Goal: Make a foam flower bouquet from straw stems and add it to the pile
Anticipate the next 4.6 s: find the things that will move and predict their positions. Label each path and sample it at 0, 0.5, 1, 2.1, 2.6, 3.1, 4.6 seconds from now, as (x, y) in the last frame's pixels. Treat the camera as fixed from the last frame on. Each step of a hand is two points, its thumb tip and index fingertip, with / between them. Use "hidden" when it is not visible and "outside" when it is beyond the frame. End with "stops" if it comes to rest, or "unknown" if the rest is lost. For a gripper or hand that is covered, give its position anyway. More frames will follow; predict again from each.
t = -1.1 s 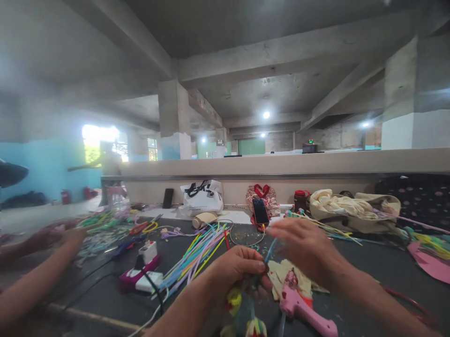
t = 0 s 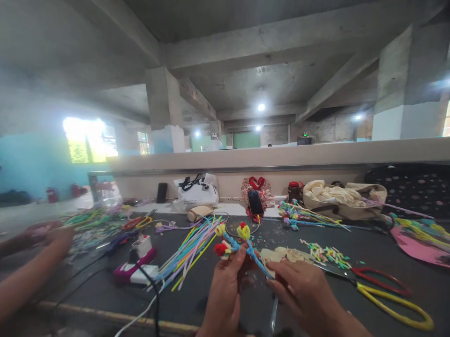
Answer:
flower bouquet with blue stem: (243, 249) (250, 251) (250, 252) (239, 247) (230, 236) (243, 227) (256, 233)
left hand: (246, 251)/(248, 248) (258, 257)/(258, 257) (252, 250)/(255, 252) (240, 243)/(244, 250) (236, 231)/(237, 239) (251, 232)/(249, 241) (262, 242)/(259, 245)
right hand: (275, 281)/(267, 273) (262, 266)/(259, 269) (269, 253)/(270, 259) (248, 265)/(249, 284) (260, 282)/(265, 309) (291, 273)/(293, 294) (264, 251)/(259, 251)

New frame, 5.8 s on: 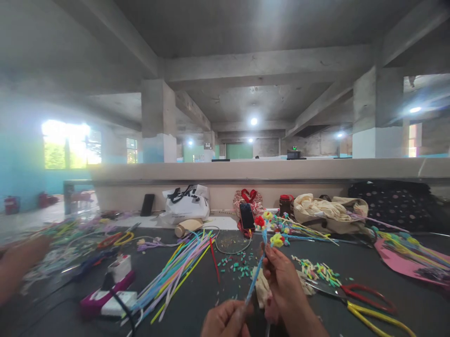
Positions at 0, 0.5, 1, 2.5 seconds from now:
flower bouquet with blue stem: (263, 251) (269, 253) (265, 246) (259, 272)
right hand: (266, 249)/(265, 250) (271, 244)/(270, 245) (263, 245)/(261, 243) (274, 293)/(270, 295)

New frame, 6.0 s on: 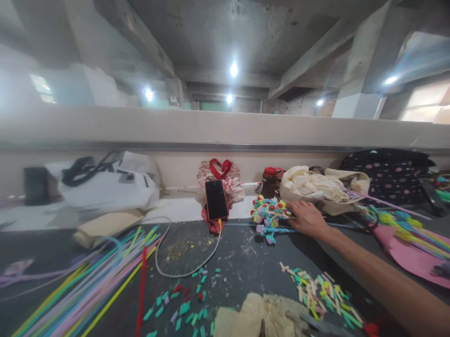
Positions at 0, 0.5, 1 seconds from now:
right hand: (291, 218)/(286, 205) (343, 321)/(326, 299) outside

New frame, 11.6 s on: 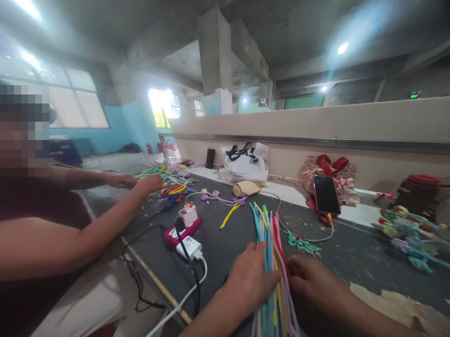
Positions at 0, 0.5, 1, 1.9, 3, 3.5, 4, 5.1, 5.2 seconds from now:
bundle of pastel straw stems: (269, 273) (258, 276) (255, 286) (265, 288) (271, 293) (277, 307) (266, 296) (269, 293) (270, 294)
red straw stem: (278, 255) (266, 260) (282, 299) hidden hidden hidden hidden hidden hidden
left hand: (276, 274)/(270, 249) (259, 277)/(261, 248) (256, 280)/(251, 253) outside/(280, 301) outside (252, 318)/(257, 296) (252, 289)/(264, 264) (241, 279)/(250, 259) (239, 276)/(249, 258)
right hand: (292, 281)/(286, 280) (269, 281)/(261, 282) (285, 312)/(268, 298) (281, 307)/(267, 290) (280, 277)/(283, 286) (305, 305)/(307, 311) (280, 295)/(275, 289) (289, 292)/(279, 271) (293, 293)/(282, 272)

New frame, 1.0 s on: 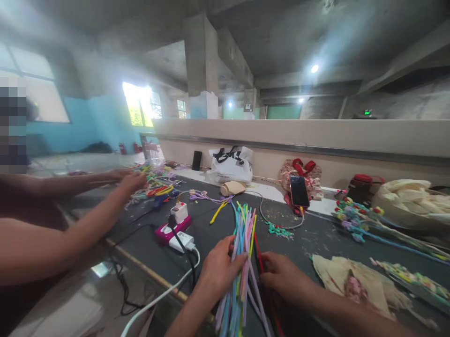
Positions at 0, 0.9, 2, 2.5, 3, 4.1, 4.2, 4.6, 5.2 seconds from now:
bundle of pastel straw stems: (241, 267) (249, 267) (253, 270) (258, 280) (250, 273) (253, 271) (253, 272) (259, 271) (255, 263)
red straw stem: (262, 269) hidden hidden hidden hidden hidden hidden hidden (264, 318)
left hand: (242, 258)/(237, 240) (253, 295)/(260, 270) (277, 328)/(284, 309) (239, 285)/(242, 270) (239, 265)/(248, 246) (230, 260)/(236, 245) (228, 258)/(235, 244) (255, 268)/(255, 274) (268, 257)/(263, 274)
right hand: (264, 279)/(252, 272) (261, 276)/(251, 267) (261, 256)/(263, 262) (279, 273)/(280, 276) (261, 269)/(256, 265) (267, 266)/(260, 252) (270, 266)/(263, 253) (275, 269)/(264, 257) (269, 269)/(260, 253)

